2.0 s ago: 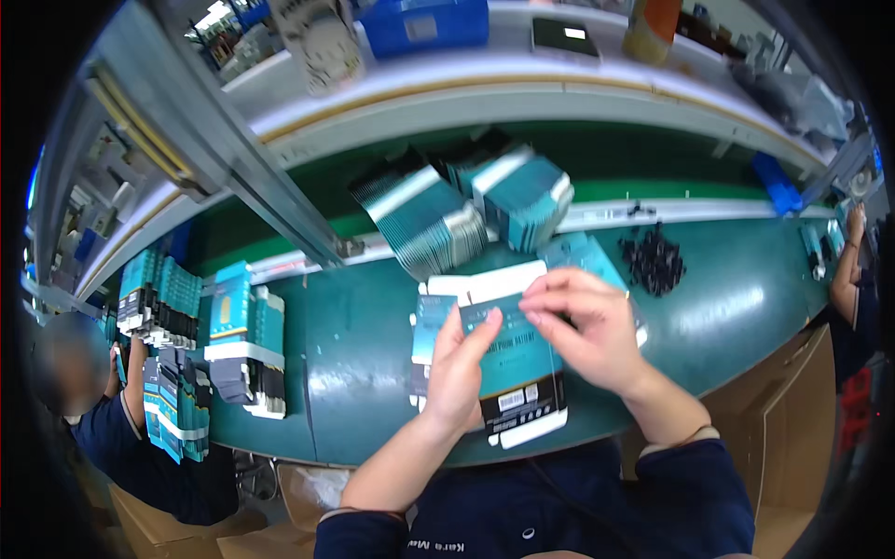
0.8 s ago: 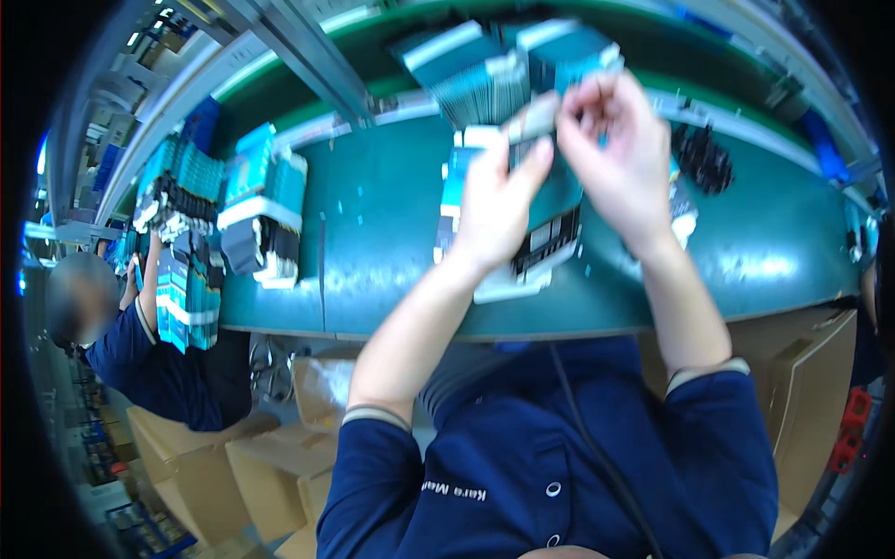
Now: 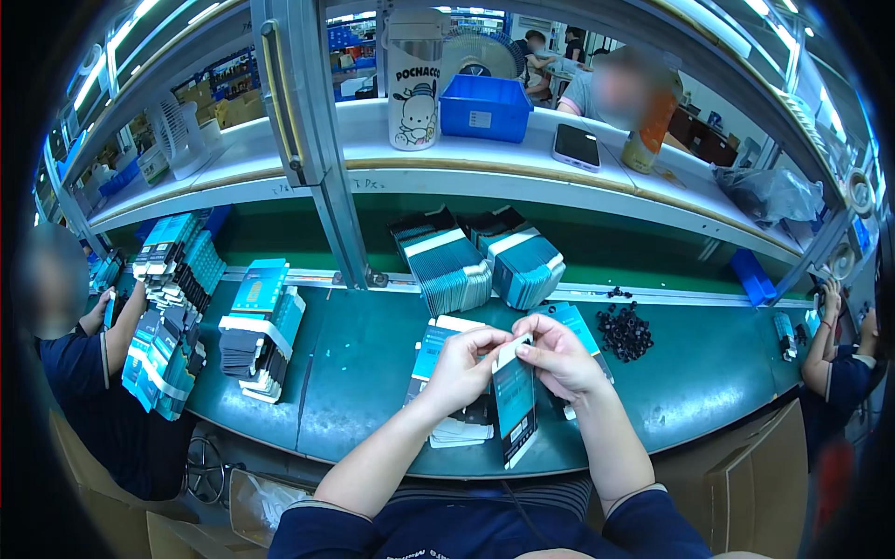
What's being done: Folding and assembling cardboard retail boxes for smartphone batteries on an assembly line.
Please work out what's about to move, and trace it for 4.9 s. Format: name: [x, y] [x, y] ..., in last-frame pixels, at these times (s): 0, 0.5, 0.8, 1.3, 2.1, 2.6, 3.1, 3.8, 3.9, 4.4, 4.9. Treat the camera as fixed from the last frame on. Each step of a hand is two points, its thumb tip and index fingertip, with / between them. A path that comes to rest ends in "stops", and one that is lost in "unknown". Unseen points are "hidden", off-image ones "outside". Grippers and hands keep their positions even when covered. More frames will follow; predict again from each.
teal battery box: [515, 398] [512, 390] [549, 370] [518, 392] [458, 330] [492, 348] [492, 360] [495, 376] [496, 375] [494, 392] [570, 337]
small black hanging loop: hidden hidden hidden hidden [435, 271] [493, 286] [487, 303] [504, 313] hidden hidden hidden
left hand: [506, 348]/[514, 340] [500, 346]/[499, 346] [535, 347]/[534, 343] [511, 338]/[518, 331] [460, 311]/[489, 297] [480, 309]/[499, 317] [469, 312]/[467, 309] [483, 321]/[476, 314] [485, 325]/[477, 316] [499, 336]/[475, 339] [470, 300]/[462, 315]
right hand: [522, 348]/[520, 334] [518, 343]/[517, 325] [572, 309]/[565, 297] [522, 341]/[516, 326] [518, 330]/[507, 349] [517, 326]/[530, 298] [511, 329]/[522, 291] [525, 318]/[520, 316] [526, 318]/[526, 307] [517, 330]/[528, 338] [570, 309]/[574, 284]

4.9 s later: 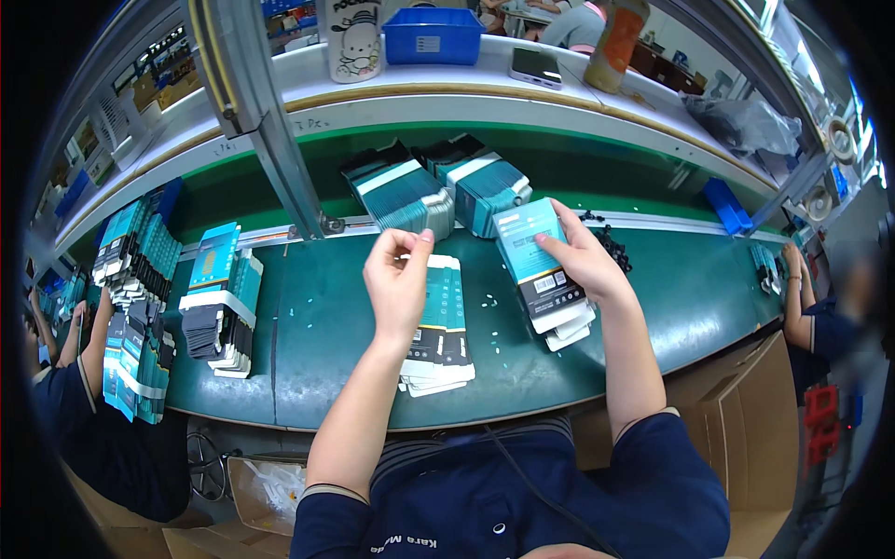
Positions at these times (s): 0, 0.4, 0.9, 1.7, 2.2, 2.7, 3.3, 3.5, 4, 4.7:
teal battery box: [540, 264] [557, 293] stops
teal battery box: [436, 319] [436, 319] [438, 331] [457, 317] [442, 300] [449, 307] [451, 312] [452, 312] [452, 311] [469, 323]
small black hanging loop: hidden hidden hidden hidden [577, 223] [613, 218] hidden hidden hidden [652, 264]
left hand: [426, 234]/[419, 252] [443, 286]/[410, 265] [459, 318]/[414, 262] [465, 271]/[452, 238] [436, 252]/[419, 224] [446, 258]/[433, 225] [451, 265]/[436, 232] unknown
right hand: [537, 235]/[538, 208] [577, 214]/[578, 196] [577, 234]/[584, 228] [583, 231]/[586, 221] [580, 231]/[578, 220] [615, 218]/[612, 213] [633, 231]/[633, 222] [634, 228]/[638, 224] [641, 223]/[641, 223] [653, 260]/[645, 247]

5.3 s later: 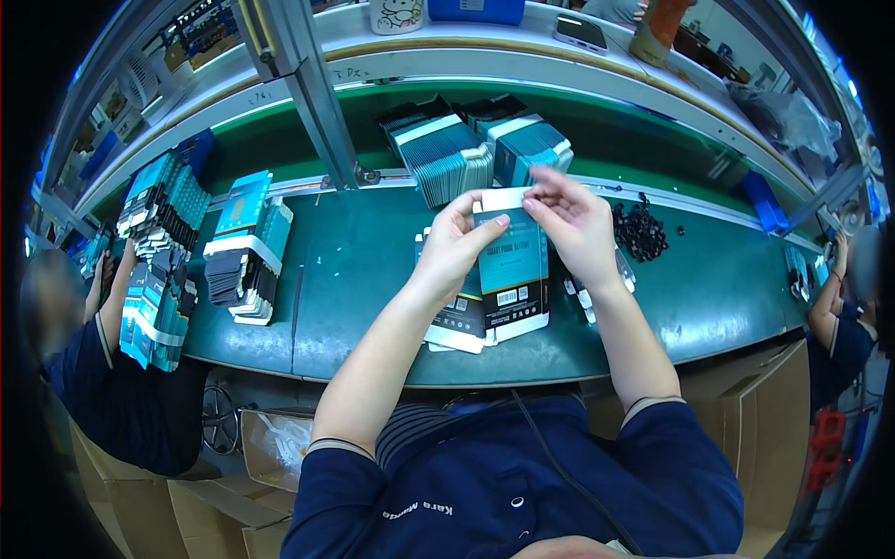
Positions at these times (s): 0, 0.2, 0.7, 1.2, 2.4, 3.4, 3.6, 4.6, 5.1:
teal battery box: [512, 266] [515, 266] [519, 270] [516, 268] [522, 306] [510, 285] [518, 280] [513, 239] [507, 266]
small black hanging loop: [527, 197] [526, 203] [530, 206] [527, 203] hidden hidden hidden [511, 170] [502, 204]
left hand: [509, 221]/[510, 204] [505, 220]/[511, 205] [519, 228]/[529, 213] [519, 229]/[524, 197] [506, 237]/[517, 230] [495, 209]/[510, 224] [522, 260]/[539, 233] [490, 201]/[495, 183] [474, 202]/[473, 203]
right hand: [532, 206]/[527, 187] [532, 211]/[527, 200] [533, 210]/[550, 184] [531, 209]/[550, 200] [522, 243]/[520, 231] [532, 215]/[526, 202] [547, 205]/[545, 187] [538, 203]/[551, 176] [533, 196]/[524, 199]

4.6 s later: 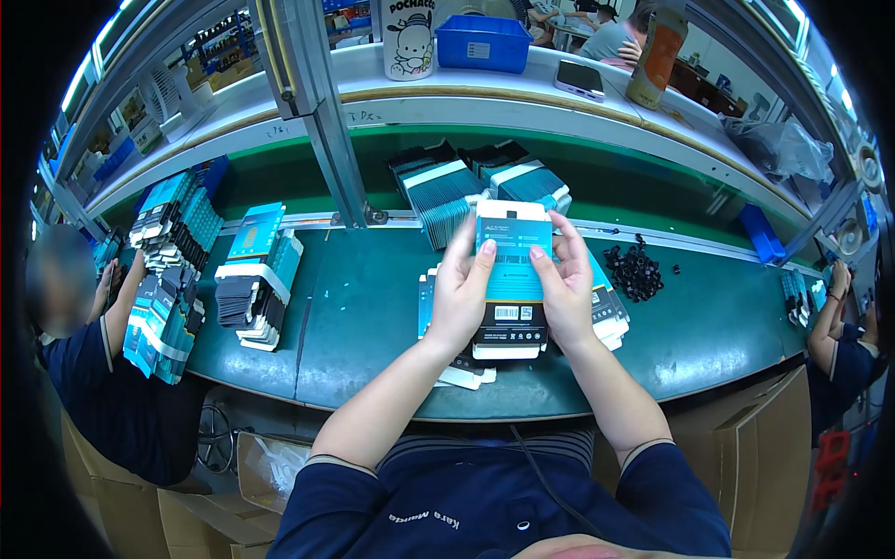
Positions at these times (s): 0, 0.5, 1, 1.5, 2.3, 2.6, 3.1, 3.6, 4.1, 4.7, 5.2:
teal battery box: [512, 279] [487, 313] [470, 328] [488, 328] [487, 330] [490, 333] [557, 285] [623, 300] stops
teal battery box: [429, 314] [429, 314] [429, 314] [429, 314] [429, 314] [429, 314] [429, 314] [429, 314] [465, 319] [469, 296] [651, 230]
small black hanging loop: [512, 214] [503, 246] [506, 250] [508, 253] [510, 254] [504, 260] hidden hidden hidden hidden hidden
small black hanging loop: hidden hidden hidden hidden hidden hidden hidden hidden hidden [549, 193] [611, 193]
left hand: [491, 243]/[497, 225] [476, 243]/[476, 245] [481, 252]/[471, 254] [490, 254]/[475, 258] [484, 255]/[477, 256] [492, 257]/[471, 265] [473, 230]/[468, 247] [474, 258]/[456, 257] [478, 308]/[444, 256] [483, 273]/[455, 228] [604, 192]/[599, 141]
right hand: [537, 245]/[550, 219] [532, 239]/[524, 241] [521, 246]/[527, 242] [525, 252]/[540, 257] [523, 250]/[541, 260] [521, 251]/[540, 261] [559, 254]/[567, 212] [620, 241]/[629, 219] [668, 251]/[668, 247] [552, 203]/[548, 187] [624, 204]/[619, 194]

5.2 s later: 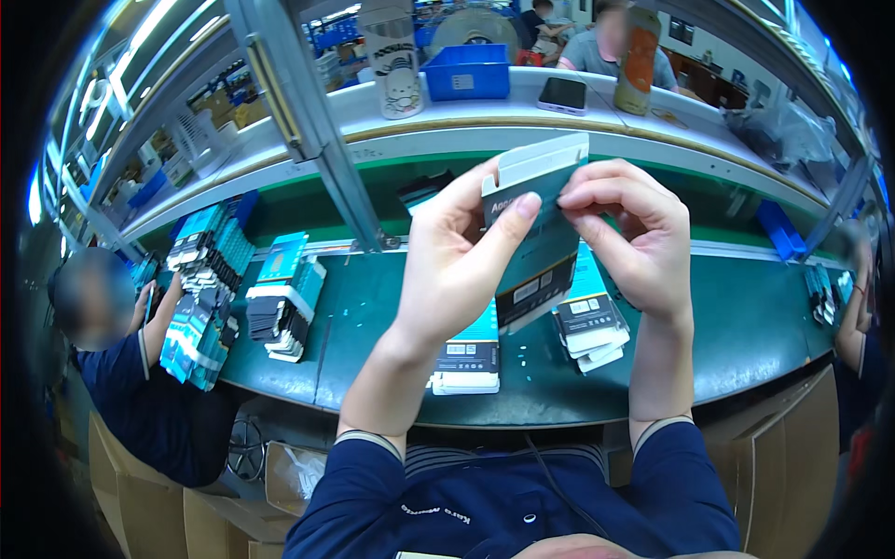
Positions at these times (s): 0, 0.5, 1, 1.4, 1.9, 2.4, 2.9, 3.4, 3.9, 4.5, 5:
teal battery box: [536, 235] [540, 265] [530, 265] [537, 258] [548, 257] [566, 264] [565, 345] [551, 322] [602, 316] [490, 210] [526, 247]
small black hanging loop: [559, 204] [557, 187] [553, 191] [548, 186] [553, 193] hidden hidden hidden [608, 263] [455, 107] [533, 156]
left hand: [540, 205]/[539, 158] [538, 227]/[537, 174] [538, 229]/[540, 176] [531, 224]/[532, 170] [539, 243]/[535, 175] [551, 266]/[563, 201] [561, 314]/[574, 287] [526, 285]/[533, 275] [572, 417]/[599, 241] [390, 206]/[497, 166] [488, 215]/[477, 158]
right hand: [576, 213]/[566, 204] [568, 193]/[579, 149] [552, 197]/[570, 183] [552, 193]/[573, 192] [562, 203]/[590, 208] [580, 213]/[601, 194] [579, 323]/[593, 305] [554, 355]/[571, 317] [633, 297]/[644, 229] [528, 283]/[553, 305] [572, 218]/[586, 164]

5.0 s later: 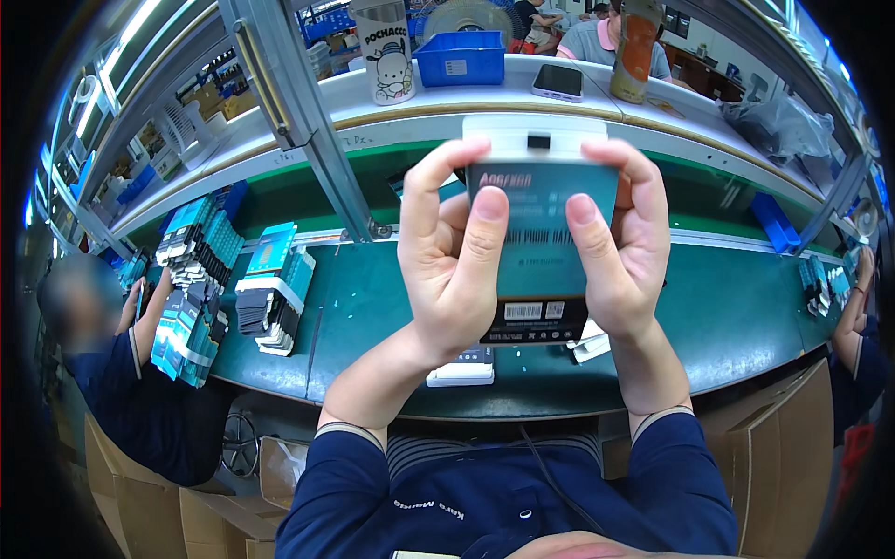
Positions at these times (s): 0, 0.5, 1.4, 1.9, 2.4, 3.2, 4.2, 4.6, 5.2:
teal battery box: [534, 235] [541, 279] [536, 276] [581, 276] [586, 281] stops
teal battery box: [468, 355] [468, 355] [468, 355] [468, 355] [470, 325] [515, 266] [536, 275] [531, 285] [563, 274]
small black hanging loop: [538, 141] [560, 189] [534, 181] hidden hidden hidden hidden hidden hidden
left hand: [491, 201]/[480, 142] [509, 214]/[503, 188] [531, 202]/[480, 193] [455, 303]/[450, 264] [454, 311]/[451, 265] [502, 172]/[506, 180] [520, 189]/[540, 173] [528, 196]/[545, 177] [544, 205]/[552, 177]
right hand: [578, 206]/[593, 151] [618, 208]/[589, 193] [538, 216]/[569, 182] [574, 234]/[564, 216] [609, 231]/[615, 225] [553, 184]/[547, 169] [550, 191]/[585, 193] [553, 194]/[590, 210] [576, 187]/[583, 171]

